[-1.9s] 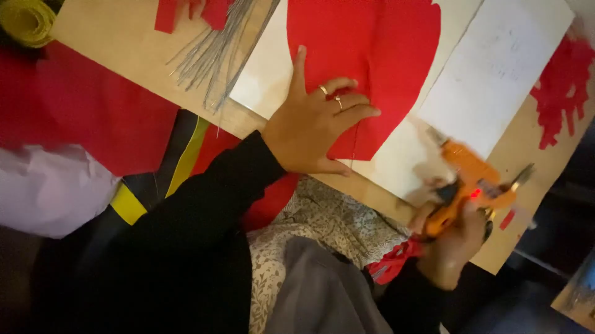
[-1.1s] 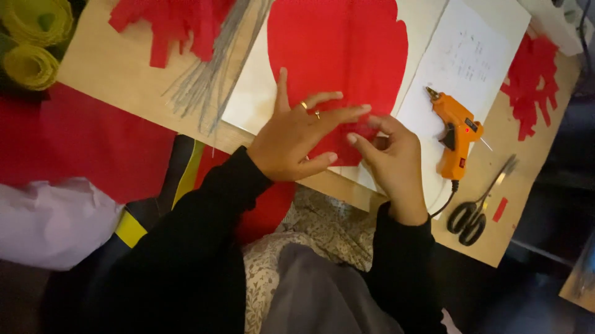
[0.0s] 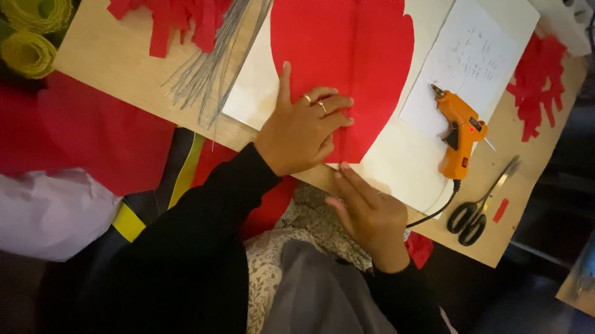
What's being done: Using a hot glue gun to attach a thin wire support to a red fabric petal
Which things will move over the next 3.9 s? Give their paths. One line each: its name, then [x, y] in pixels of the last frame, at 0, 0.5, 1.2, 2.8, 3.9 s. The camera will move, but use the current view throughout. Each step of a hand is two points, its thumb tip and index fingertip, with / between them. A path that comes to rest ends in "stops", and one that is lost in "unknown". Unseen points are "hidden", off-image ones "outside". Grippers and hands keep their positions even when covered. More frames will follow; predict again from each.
black-handled scissors: [481, 204] [481, 204] [481, 204] [519, 260] [511, 240]
left hand: [334, 131]/[349, 121] [331, 131]/[348, 116] [332, 131]/[347, 117] [330, 178]/[332, 180] [343, 220]/[323, 186]
right hand: [326, 197]/[338, 175] [353, 171]/[346, 150] [351, 166]/[347, 135] [504, 270]/[510, 246] [460, 258]/[494, 230]

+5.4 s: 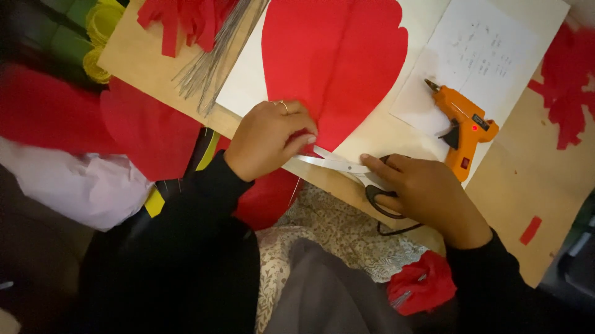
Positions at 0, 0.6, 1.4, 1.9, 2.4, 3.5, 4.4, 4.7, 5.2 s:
black-handled scissors: [363, 172] [359, 171] [422, 196] [451, 205] outside [509, 193] stops
long red fabric strip: hidden hidden hidden hidden hidden outside [393, 216] [397, 221] [404, 222]
small red fabric offcut: [308, 147] [303, 144] [341, 209] [417, 200] [535, 121] stops
left hand: [314, 136]/[316, 135] [312, 133]/[313, 131] [343, 199]/[343, 191] [342, 213]/[346, 204] [195, 69]/[195, 65] [281, 147]/[315, 128] [241, 51]/[234, 56] [238, 29]/[233, 49] outside/[230, 4]
right hand: [380, 197]/[364, 158] [376, 194]/[360, 156] [378, 217]/[381, 192] [428, 228]/[424, 201] [573, 150]/[593, 113] [466, 199]/[535, 163] [416, 224]/[401, 242] [417, 225]/[402, 238] [422, 226]/[404, 243]

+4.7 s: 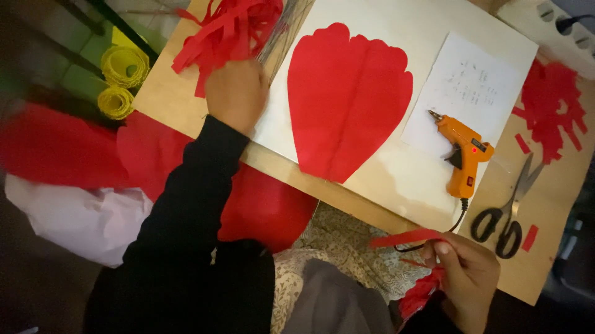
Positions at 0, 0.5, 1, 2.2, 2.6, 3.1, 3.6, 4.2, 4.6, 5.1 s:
thin metal wire: hidden hidden hidden [379, 112] [387, 109] [385, 111] [364, 121] [360, 119] [355, 120] [352, 132]
long red fabric strip: [423, 236] [427, 236] [508, 216] [498, 174] stops
left hand: [259, 70]/[254, 87] [263, 45]/[251, 49] [232, 53]/[233, 56] [373, 140]/[374, 139] [372, 143]/[374, 138] [380, 122]/[381, 116] [377, 80]/[381, 78] [371, 56]/[378, 57] [373, 50]/[375, 42] [349, 152]/[357, 103]
right hand: [438, 238]/[425, 251] [442, 239]/[427, 256] [550, 235]/[528, 219] [352, 193]/[354, 192] [346, 198]/[348, 197] [342, 203]/[345, 200] [340, 207]/[338, 207] [335, 207]/[333, 206] [338, 207]/[336, 211] [374, 204]/[376, 195]

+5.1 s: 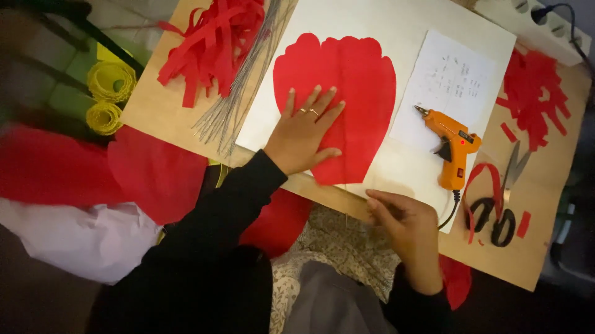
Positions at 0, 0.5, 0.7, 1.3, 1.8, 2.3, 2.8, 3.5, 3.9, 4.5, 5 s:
thin metal wire: [340, 135] [330, 135] [329, 135] [326, 136] [324, 136] [323, 136] [330, 135] [324, 137] [322, 136] [322, 137] [331, 134]
left hand: [340, 154]/[344, 105] [306, 120]/[306, 82] [317, 111]/[317, 84] [329, 121]/[319, 89] [331, 131]/[314, 91] [328, 129]/[313, 92] [330, 125]/[315, 75] [322, 115]/[312, 77] [324, 117]/[313, 82] [330, 121]/[315, 76] [321, 106]/[304, 64]
right hand: [368, 204]/[368, 195] [339, 186]/[338, 178] [339, 182]/[336, 174] [335, 186]/[335, 181] [334, 191]/[333, 170] [331, 192]/[333, 167] [338, 186]/[337, 175] [338, 195]/[337, 184] [337, 195]/[336, 184] [336, 196]/[333, 183] [339, 185]/[340, 173]

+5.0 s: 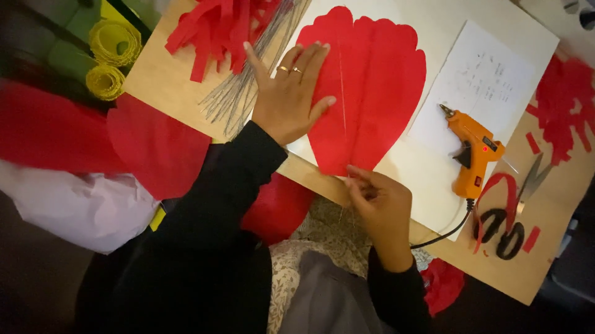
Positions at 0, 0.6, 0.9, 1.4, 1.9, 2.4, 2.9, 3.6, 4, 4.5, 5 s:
orange hot glue gun: [476, 147] [476, 147] [476, 147] [476, 147] [476, 147] [476, 147] [476, 147] [477, 144] [485, 149] [494, 150] [529, 155]
thin metal wire: [345, 125] [338, 126] [334, 128] stops
left hand: [339, 94]/[325, 45] [341, 100]/[338, 62] [344, 106]/[336, 62] [343, 110]/[337, 64] [343, 110]/[337, 64] [340, 108]/[329, 65] [343, 108]/[334, 66] [339, 109]/[333, 68] stops
right hand: [348, 181]/[350, 169] [340, 182]/[343, 166] [335, 184]/[340, 164] [335, 185]/[339, 165] [341, 191]/[344, 170] [506, 220]/[507, 209] [526, 232]/[525, 229] [464, 172]/[479, 180] [470, 192]/[474, 187] [477, 188]/[485, 147] [497, 199]/[516, 144]

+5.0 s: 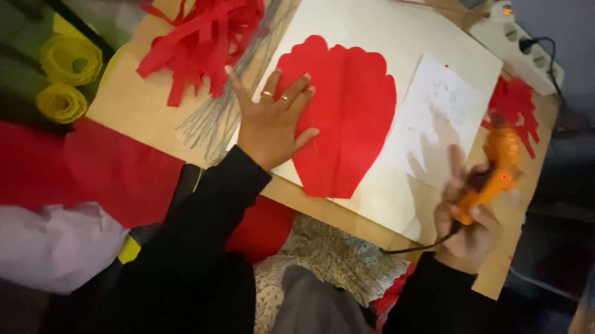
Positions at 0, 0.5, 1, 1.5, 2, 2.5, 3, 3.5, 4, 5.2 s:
orange hot glue gun: [496, 170] [378, 69] [361, 56] [357, 57] [358, 58] [356, 59] [357, 60] [357, 63] [433, 93] [448, 142]
long red fabric strip: [469, 184] [469, 184] [469, 184] [469, 184] [469, 184] [469, 184] [469, 184] [469, 184] [469, 184] [502, 204]
right hand: [471, 209]/[481, 158] [385, 80]/[363, 79] [368, 66]/[347, 76] [364, 68]/[344, 79] [363, 71]/[347, 79] [359, 70]/[345, 82] [360, 72]/[347, 82] [359, 77]/[346, 87] [445, 110]/[421, 101] [539, 237]/[536, 226]

